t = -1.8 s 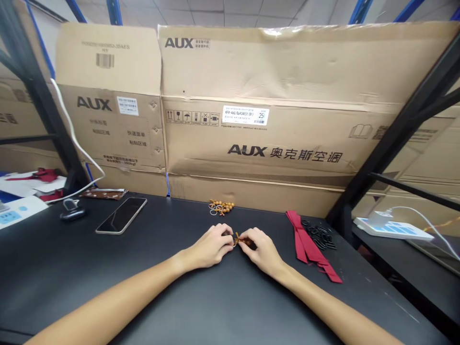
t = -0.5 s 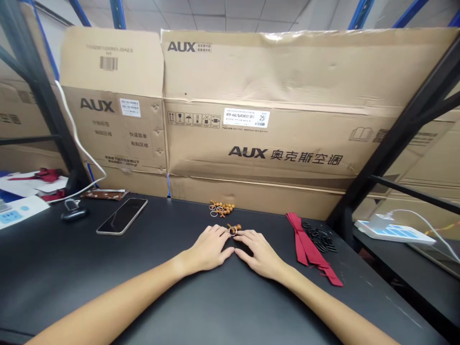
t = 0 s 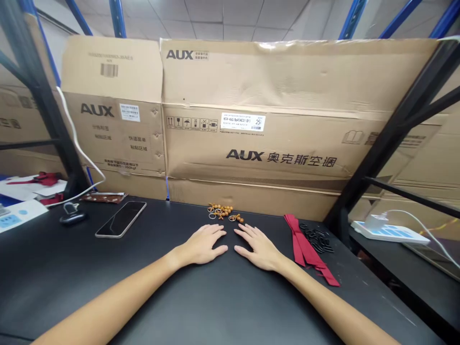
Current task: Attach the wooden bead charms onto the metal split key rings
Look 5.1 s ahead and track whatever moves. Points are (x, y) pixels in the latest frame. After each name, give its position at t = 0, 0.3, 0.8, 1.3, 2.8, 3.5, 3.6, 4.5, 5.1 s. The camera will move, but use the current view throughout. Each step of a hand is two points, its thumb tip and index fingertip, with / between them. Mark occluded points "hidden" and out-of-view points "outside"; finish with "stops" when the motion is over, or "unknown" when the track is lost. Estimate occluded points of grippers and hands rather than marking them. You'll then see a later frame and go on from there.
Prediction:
wooden bead charm: (239, 218) (239, 218) (239, 218) (239, 218) (239, 218) (240, 226) (240, 232) (236, 241) (236, 242)
metal split key ring: (232, 218) (232, 218) (232, 218) (232, 218) (232, 218) (232, 225) (232, 231) (229, 243) (229, 244)
left hand: (228, 248)/(227, 233) (228, 254)/(229, 232) (227, 256)/(229, 233) (227, 256)/(229, 233) (230, 248)/(231, 231) (229, 247)/(230, 231) (229, 247)/(231, 231) (230, 247)/(228, 249) (229, 241)/(229, 247)

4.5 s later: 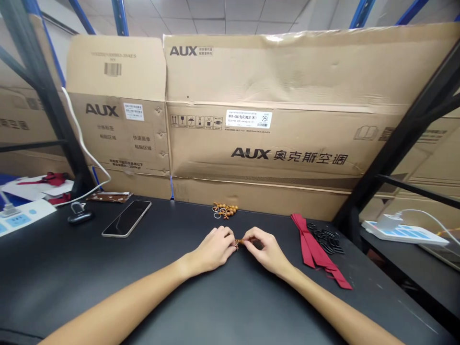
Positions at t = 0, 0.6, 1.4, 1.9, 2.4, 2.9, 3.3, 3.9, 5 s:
right hand: (245, 239)/(244, 244) (247, 239)/(244, 242) (242, 248)/(238, 248) (240, 247)/(237, 250) (239, 252)/(235, 246) (240, 251)/(237, 243) (242, 245)/(241, 247) (239, 251)/(236, 248) (240, 249)/(236, 248)

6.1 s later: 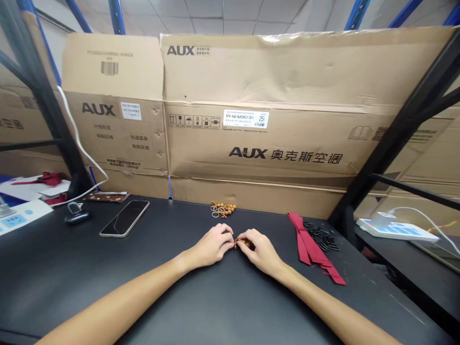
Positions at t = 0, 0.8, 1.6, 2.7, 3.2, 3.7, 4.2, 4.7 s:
wooden bead charm: (245, 242) (247, 235) (247, 233) hidden hidden hidden hidden hidden
metal split key ring: (234, 243) (227, 238) (203, 219) stops
wooden bead charm: hidden hidden (227, 226) (238, 239) (238, 243) (239, 244) (241, 241) (248, 235)
metal split key ring: hidden hidden (232, 238) (234, 246) (236, 247) (236, 247) (237, 247) (221, 231)
left hand: (234, 244)/(234, 248) (228, 240)/(226, 242) (232, 247)/(235, 243) (237, 253)/(235, 251) (237, 253)/(236, 252) (236, 253)/(236, 255) (235, 252)/(235, 254) (222, 233)/(221, 236)
right hand: (240, 242)/(238, 243) (247, 233)/(244, 233) (246, 236)/(240, 231) (242, 244)/(242, 249) (242, 243)/(242, 246) (243, 242)/(242, 247) (243, 239)/(243, 245) (245, 238)/(243, 234)

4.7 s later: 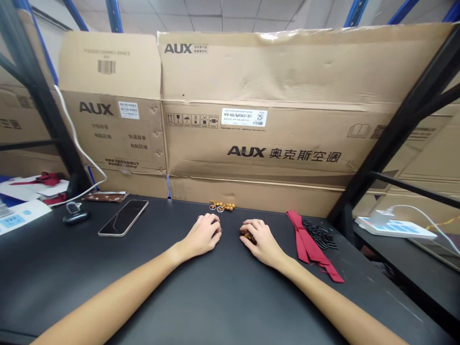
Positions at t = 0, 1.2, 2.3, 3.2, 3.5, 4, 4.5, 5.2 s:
metal split key ring: (219, 230) (212, 224) stops
wooden bead charm: hidden (236, 248) (238, 239) (237, 243) (239, 240) (237, 243) (237, 242) (238, 236)
left hand: (220, 232)/(219, 235) (227, 243)/(234, 244) (230, 250)/(230, 242) (233, 250)/(229, 249) (230, 245)/(231, 248) (230, 246)/(231, 247) (233, 252)/(230, 249) (228, 242)/(227, 246)
right hand: (243, 236)/(241, 233) (241, 241)/(237, 233) (242, 239)/(240, 244) (240, 243)/(238, 246) (241, 239)/(239, 243) (239, 244)/(236, 245) (240, 242)/(237, 244) (243, 236)/(240, 235)

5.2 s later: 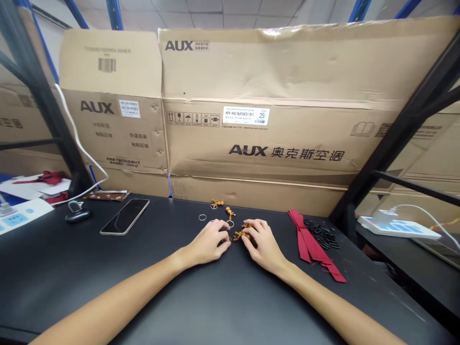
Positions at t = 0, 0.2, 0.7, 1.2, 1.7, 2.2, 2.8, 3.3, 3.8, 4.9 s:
metal split key ring: (229, 240) (222, 233) (213, 227) (205, 221) stops
wooden bead charm: (230, 212) (230, 212) (230, 212) (236, 227) (237, 245) (238, 244) (237, 245) (237, 245) (243, 235) (245, 230)
metal split key ring: (230, 223) (230, 223) (230, 223) (233, 239) (231, 243) (231, 244) (231, 244) (232, 244) (223, 234) hidden
left hand: (230, 242)/(228, 245) (223, 235)/(220, 238) (215, 224)/(217, 224) (234, 248)/(236, 248) (231, 250)/(230, 248) (233, 249)/(232, 248) (232, 246)/(231, 249) (232, 247)/(232, 249) (224, 235)/(223, 239) (227, 221)/(220, 214)
right hand: (245, 236)/(242, 235) (248, 234)/(243, 230) (248, 228)/(242, 224) (247, 233)/(238, 226) (241, 245)/(240, 248) (242, 243)/(240, 247) (241, 243)/(240, 248) (241, 243)/(241, 247) (246, 235)/(244, 237) (246, 229)/(244, 223)

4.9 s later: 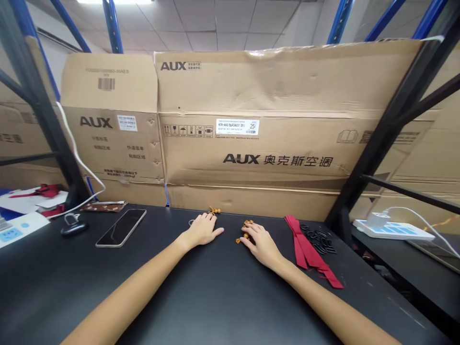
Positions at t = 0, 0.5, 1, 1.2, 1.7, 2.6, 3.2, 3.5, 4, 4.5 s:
wooden bead charm: (216, 211) (237, 251) (239, 249) (238, 248) (238, 248) (241, 246) (241, 246) (240, 246) (242, 240) (247, 239)
metal split key ring: hidden (231, 250) (231, 250) (232, 249) (233, 252) (234, 249) (235, 250) (234, 251) (221, 242) (216, 238)
left hand: (223, 229)/(217, 222) (231, 259)/(234, 256) (229, 254)/(231, 256) (228, 254)/(230, 255) (236, 256)/(235, 259) (235, 254)/(235, 258) (234, 253)/(235, 257) (234, 254)/(235, 257) (223, 243)/(220, 247) (224, 238)/(212, 222)
right hand: (242, 237)/(241, 231) (244, 243)/(235, 235) (238, 251)/(238, 254) (239, 248)/(240, 253) (237, 249)/(238, 256) (239, 245)/(240, 250) (240, 244)/(240, 249) (239, 246)/(239, 252) (244, 240)/(243, 240) (237, 241)/(242, 224)

